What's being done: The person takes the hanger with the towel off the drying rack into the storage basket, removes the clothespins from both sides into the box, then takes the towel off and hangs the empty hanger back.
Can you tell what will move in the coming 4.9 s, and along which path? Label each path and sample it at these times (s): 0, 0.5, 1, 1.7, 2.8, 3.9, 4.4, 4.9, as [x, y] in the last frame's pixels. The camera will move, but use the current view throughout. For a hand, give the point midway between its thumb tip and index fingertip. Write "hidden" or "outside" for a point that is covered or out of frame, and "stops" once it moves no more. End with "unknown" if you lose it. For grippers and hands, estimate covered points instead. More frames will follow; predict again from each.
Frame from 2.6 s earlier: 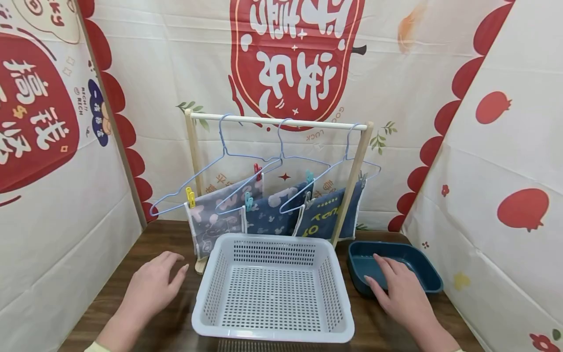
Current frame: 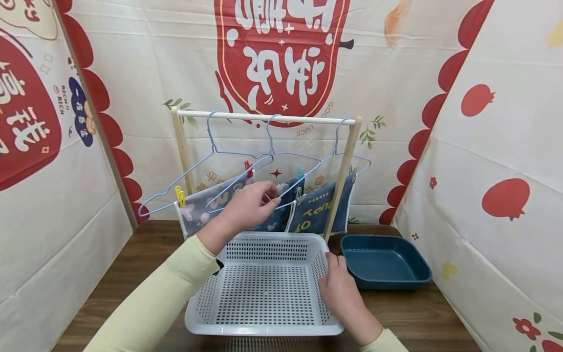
blue wire hanger: [331, 169] [331, 169] [330, 169] [330, 170] [328, 170] [327, 166] [323, 162] [320, 158]
metal clothespin: [299, 195] [299, 195] [298, 194] [297, 194] [295, 193] [294, 191] [291, 190] [288, 188]
left hand: [289, 199] [298, 193] [299, 196] [296, 196] [293, 196] [296, 191] [292, 190] [287, 187]

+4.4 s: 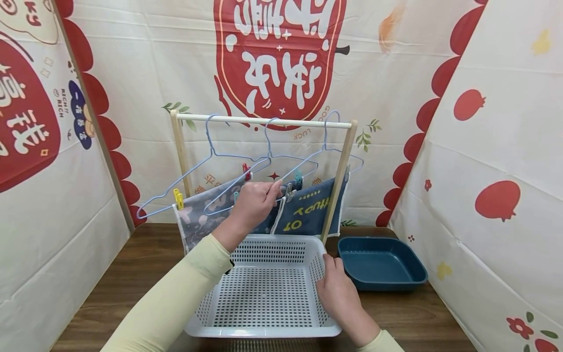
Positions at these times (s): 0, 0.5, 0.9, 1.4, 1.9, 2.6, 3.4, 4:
blue wire hanger: [320, 164] [317, 161] [313, 160] [306, 160] [299, 162] [282, 163] [270, 161] [265, 163]
blue towel with yellow lettering: [309, 209] [307, 207] [305, 206] [300, 206] [294, 207] [280, 208] [275, 210] [274, 224]
metal clothespin: [347, 170] [343, 168] [340, 166] [335, 164] [331, 167] [319, 169] [317, 169] [319, 174]
metal clothespin: [289, 192] [285, 190] [281, 190] [273, 192] [264, 194] [244, 196] [231, 197] [222, 198]
left hand: [289, 192] [284, 189] [279, 189] [270, 191] [260, 194] [237, 195] [220, 196] [211, 195]

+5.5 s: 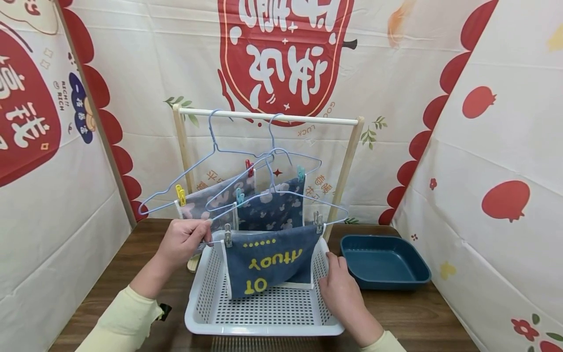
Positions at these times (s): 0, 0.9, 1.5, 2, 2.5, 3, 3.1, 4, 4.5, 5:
blue wire hanger: [274, 209] [274, 224] [277, 231] stops
blue towel with yellow lettering: [269, 261] [268, 273] [269, 278] stops
metal clothespin: [318, 223] [318, 238] [318, 245] [317, 247] [317, 246] [318, 245] [318, 245] [320, 247] stops
metal clothespin: [228, 236] [231, 249] [233, 253] stops
left hand: [218, 234] [223, 245] [225, 249] stops
right hand: [335, 265] [335, 265] [335, 265] [335, 265] [338, 253] [327, 243] stops

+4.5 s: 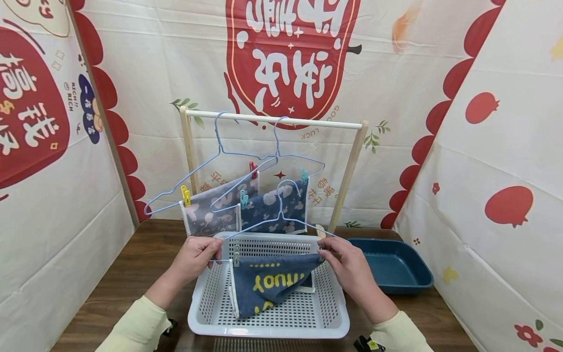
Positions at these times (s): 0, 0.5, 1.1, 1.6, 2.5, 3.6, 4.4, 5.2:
metal clothespin: [323, 249] [324, 252] [324, 250] [326, 247] [346, 238] [365, 235] [356, 239] [353, 245]
right hand: [328, 249] [329, 249] [332, 248] [333, 245] [355, 234] [371, 233] [362, 240] [361, 252]

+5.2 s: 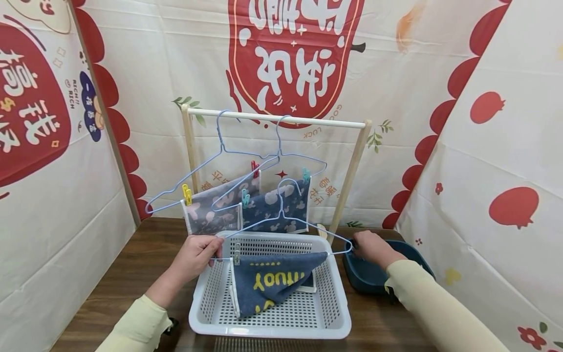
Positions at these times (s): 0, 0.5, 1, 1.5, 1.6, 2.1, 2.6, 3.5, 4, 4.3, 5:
metal clothespin: [355, 245] hidden hidden hidden hidden [356, 265] stops
right hand: [363, 252] [363, 259] [363, 261] [363, 260] [363, 260] [367, 238] [368, 220] [279, 254] [255, 249] [248, 248] [245, 251]

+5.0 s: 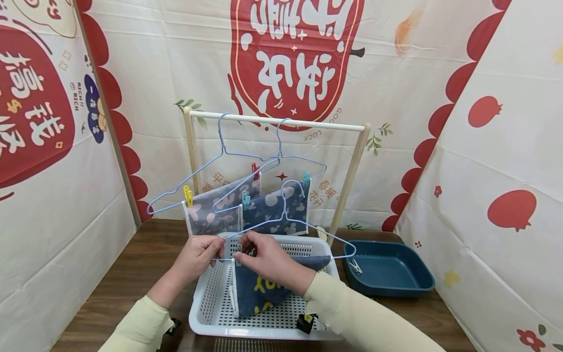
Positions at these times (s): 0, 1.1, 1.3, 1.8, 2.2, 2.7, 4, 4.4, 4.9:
metal clothespin: [239, 252] [238, 254] [238, 253] [240, 248] [243, 245] [252, 246] [319, 221] [340, 216] [360, 217]
right hand: [245, 252] [246, 252] [246, 249] [247, 248] [249, 248] [257, 248] [327, 223] [348, 217] [366, 218]

